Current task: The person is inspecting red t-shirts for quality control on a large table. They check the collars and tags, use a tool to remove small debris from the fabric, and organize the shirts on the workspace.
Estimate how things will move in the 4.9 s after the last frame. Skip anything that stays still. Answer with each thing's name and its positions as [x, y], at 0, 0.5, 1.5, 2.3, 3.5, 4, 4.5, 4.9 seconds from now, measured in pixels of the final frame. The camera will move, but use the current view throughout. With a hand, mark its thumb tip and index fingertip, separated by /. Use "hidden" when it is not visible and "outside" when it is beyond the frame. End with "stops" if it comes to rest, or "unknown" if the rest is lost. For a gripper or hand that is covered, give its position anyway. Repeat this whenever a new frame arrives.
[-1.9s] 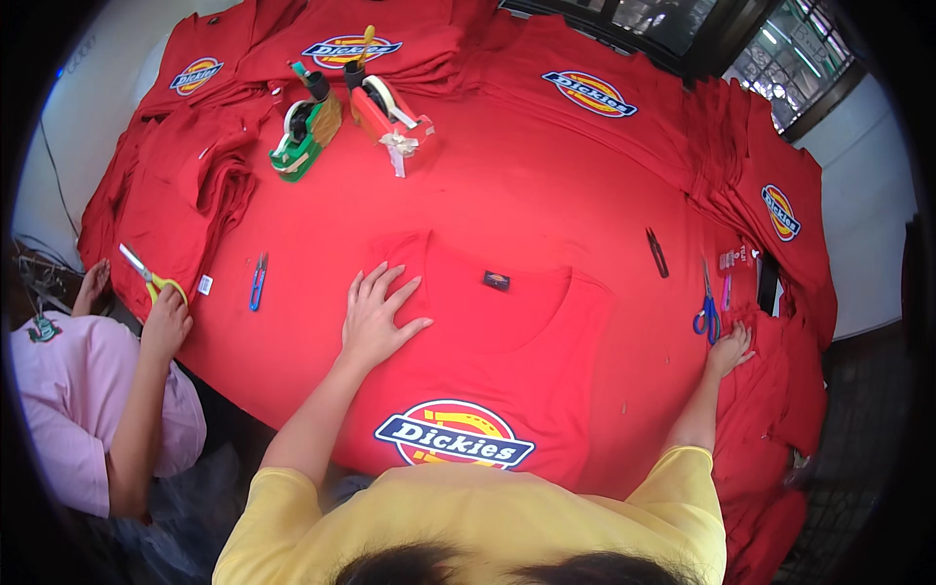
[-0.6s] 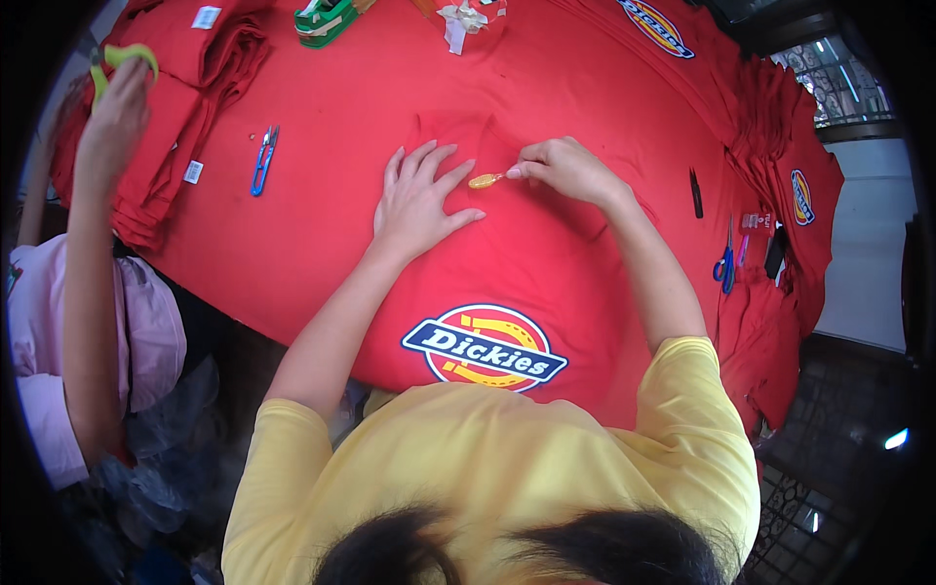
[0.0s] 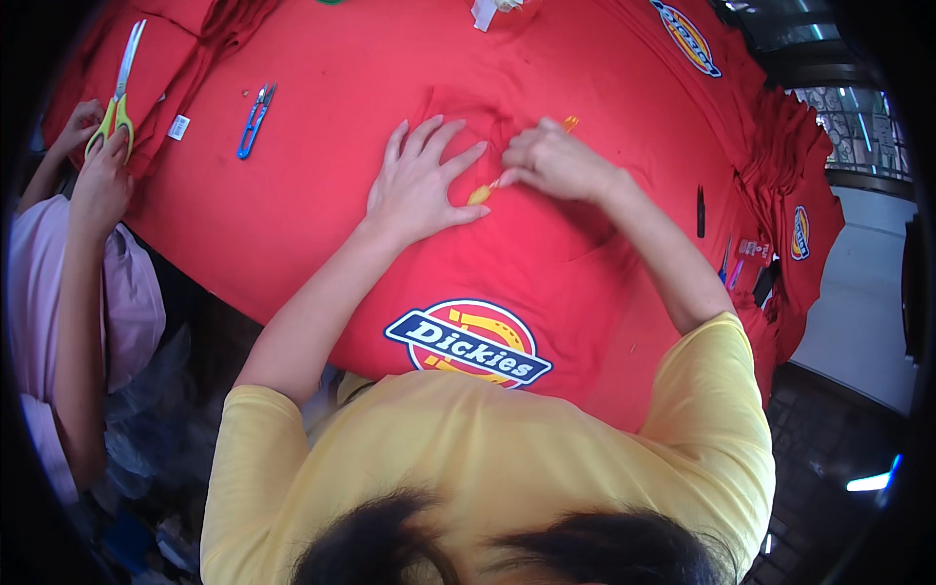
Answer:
yellow toothbrush: [500, 183] [516, 140] [511, 154] [556, 146] [487, 173] [541, 180] [520, 201] [485, 190]
right hand: [512, 162]/[523, 154] [518, 146]/[533, 140] [513, 164]/[527, 156] [571, 151]/[580, 153] [496, 190]/[504, 185] [555, 191]/[561, 193] [526, 223]/[530, 192] [504, 231]/[491, 189]

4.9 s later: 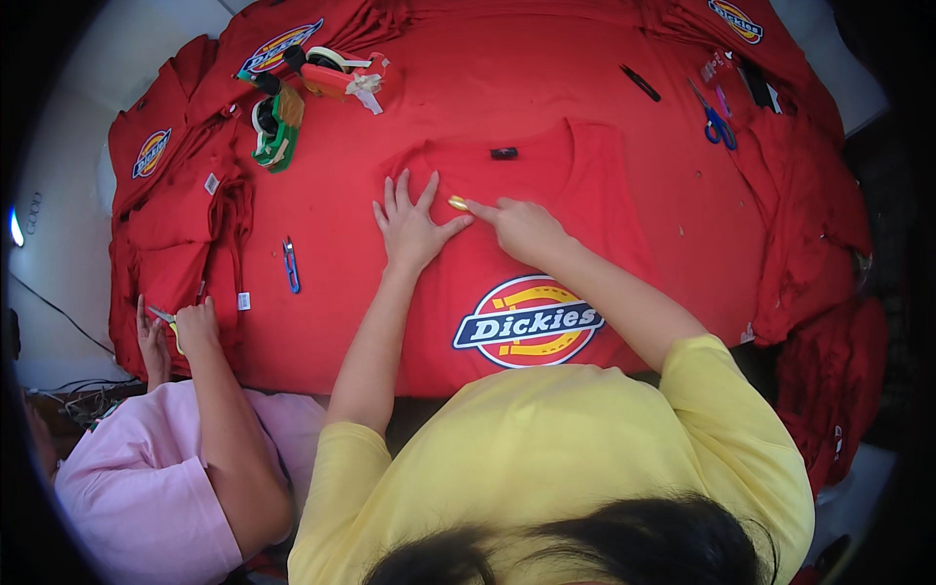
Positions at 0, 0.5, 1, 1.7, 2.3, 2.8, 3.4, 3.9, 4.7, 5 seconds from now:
yellow toothbrush: [471, 209] [458, 189] [463, 198] [506, 156] [511, 165] [511, 162] [453, 190] [466, 202] [458, 192] [452, 187]
red tape dispenser: [341, 76] [341, 76] [341, 76] [341, 76] [317, 84] [305, 104] [312, 116] stops
right hand: [499, 224]/[469, 204] [483, 197]/[453, 181] [487, 195]/[467, 191] [510, 165]/[503, 141] [521, 182]/[519, 177] [527, 179]/[518, 162] [487, 193]/[460, 186] [494, 195]/[465, 196] [497, 198]/[465, 192] [485, 189]/[455, 188]

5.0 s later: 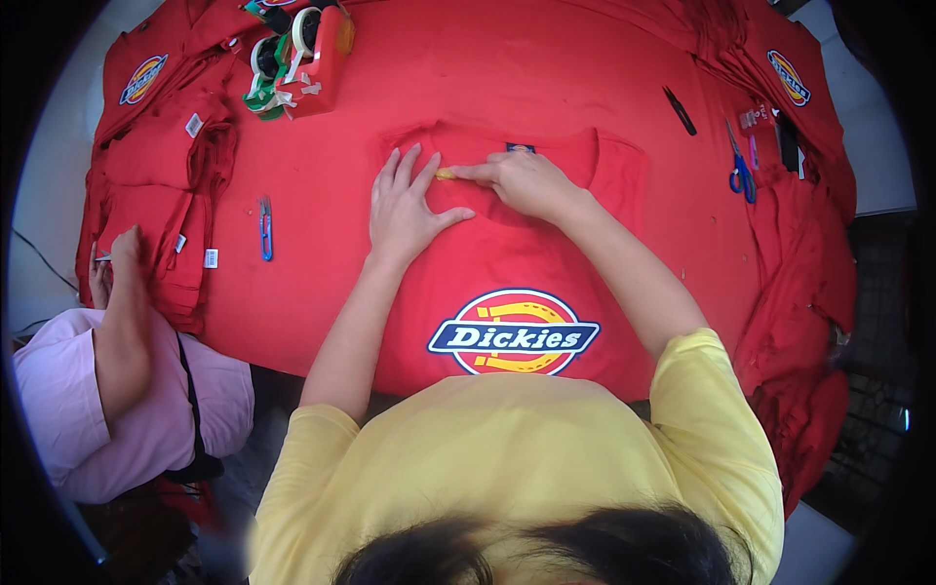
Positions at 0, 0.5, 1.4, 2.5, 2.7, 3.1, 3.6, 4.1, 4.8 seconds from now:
red Dickies sleeveless shirt: [512, 272] [512, 272] [512, 272] [504, 270] [498, 270] [538, 284] [520, 302] [537, 295] [528, 237]
yellow toothbrush: [455, 174] [559, 167] [581, 113] [374, 118] [366, 101] [595, 197] [481, 319] [588, 220] [576, 36]
left hand: [469, 215]/[433, 156] [459, 214]/[426, 155] [423, 141]/[421, 116] [390, 323]/[366, 320] [397, 353]/[377, 347] [483, 373]/[470, 358] [378, 309]/[378, 313] [394, 348]/[382, 336] [507, 186]/[485, 144]
right hand: [491, 184]/[457, 176] [578, 188]/[558, 161] [583, 135]/[583, 107] [400, 136]/[403, 129] [397, 130]/[395, 126] [580, 231]/[570, 222] [484, 342]/[492, 330] [590, 238]/[592, 228] [574, 61]/[581, 53]

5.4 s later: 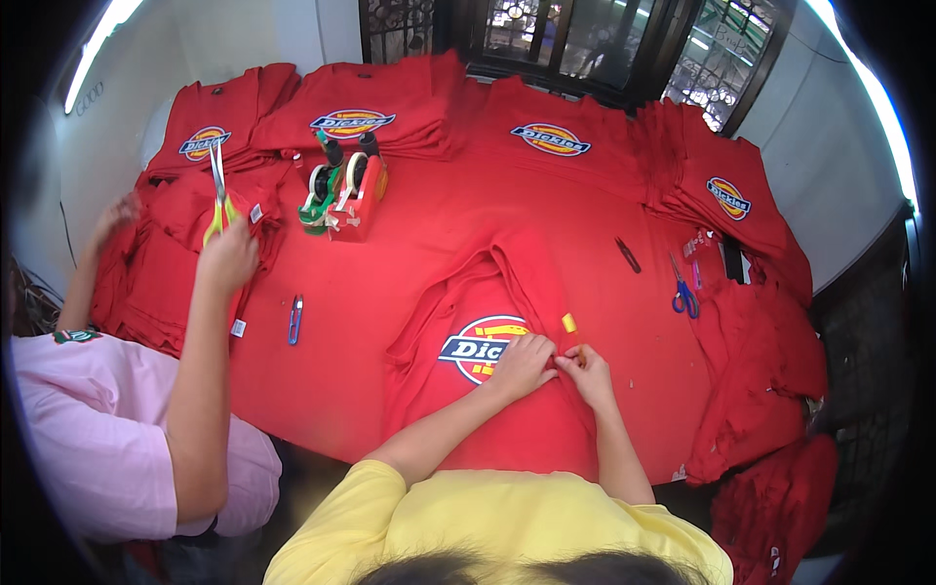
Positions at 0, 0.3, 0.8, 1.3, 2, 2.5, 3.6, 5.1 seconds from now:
red Dickies sleeveless shirt: [490, 351] [490, 351] [498, 360] [482, 361] [476, 366] [481, 369] [493, 371] [500, 374]
yellow toothbrush: [575, 342] [567, 338] [605, 328] [538, 381] [535, 376] [558, 362] [575, 341] [636, 335]
black thread snips: [627, 254] [627, 254] [627, 254] [627, 254] [627, 254] [627, 254] [627, 254] [614, 385]
left hand: [554, 373]/[552, 354] [541, 376]/[541, 361] [564, 389]/[555, 380] [291, 410]/[281, 394] [89, 444]/[59, 425] [146, 415]/[121, 400] [559, 378]/[548, 373] [585, 381]/[583, 377]
right hand: [561, 357]/[570, 356] [564, 354]/[570, 355] [593, 346]/[600, 338] [537, 395]/[545, 392] [536, 393]/[543, 391] [545, 380]/[546, 387] [567, 364]/[568, 360] [605, 387]/[607, 378]

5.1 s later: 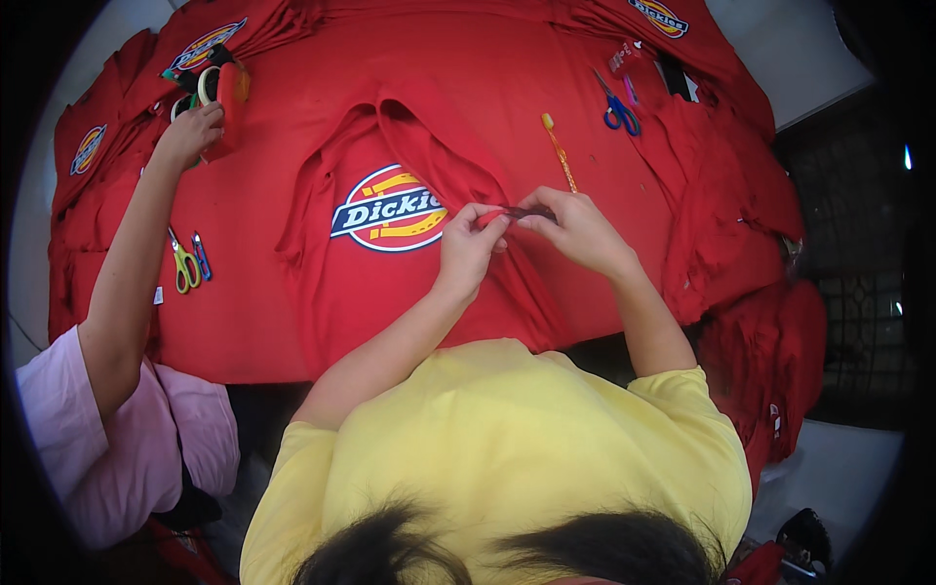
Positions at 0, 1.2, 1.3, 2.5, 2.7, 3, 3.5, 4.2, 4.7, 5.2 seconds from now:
red Dickies sleeveless shirt: [417, 234] [406, 226] [405, 225] [406, 195] [404, 201] [403, 201] [405, 212] [405, 127] [417, 142] [423, 255]
black thread snips: [529, 214] [594, 128] stops
left hand: [504, 218]/[502, 214] [365, 117]/[358, 127] [363, 99]/[351, 110] [315, 80]/[303, 82] [301, 141]/[301, 136] [278, 118]/[274, 113] [266, 277]/[256, 269] [326, 228]/[308, 186] [288, 281]/[291, 259] [177, 410]/[170, 367]
right hand: [526, 220]/[529, 209] [466, 116]/[470, 110] [428, 118]/[431, 111] [463, 54]/[471, 50] [486, 99]/[481, 92] [502, 75]/[502, 64] [583, 198]/[590, 182] [565, 185]/[561, 162] [590, 181]/[582, 158] [710, 286]/[704, 286]

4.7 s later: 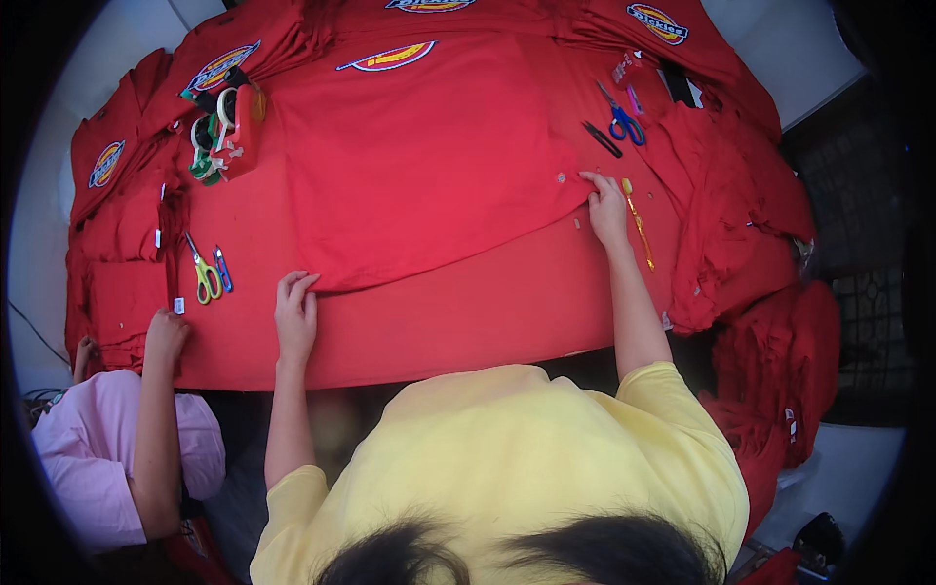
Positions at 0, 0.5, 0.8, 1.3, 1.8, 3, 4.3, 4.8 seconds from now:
red Dickies sleeveless shirt: [427, 161] [430, 266] [410, 154] [411, 218] [400, 153] outside hidden hidden
yellow toothbrush: [638, 222] [638, 222] [638, 222] [638, 222] [638, 222] [638, 222] [639, 203] [577, 100]
left hand: [306, 294]/[309, 273] [196, 410]/[191, 370] [249, 140]/[218, 103] [372, 380]/[369, 360] [303, 247]/[296, 240] unknown
right hand: [596, 192]/[588, 170] [715, 290]/[709, 289] [568, 92]/[576, 51] [546, 296]/[529, 296] [552, 185]/[558, 160] unknown

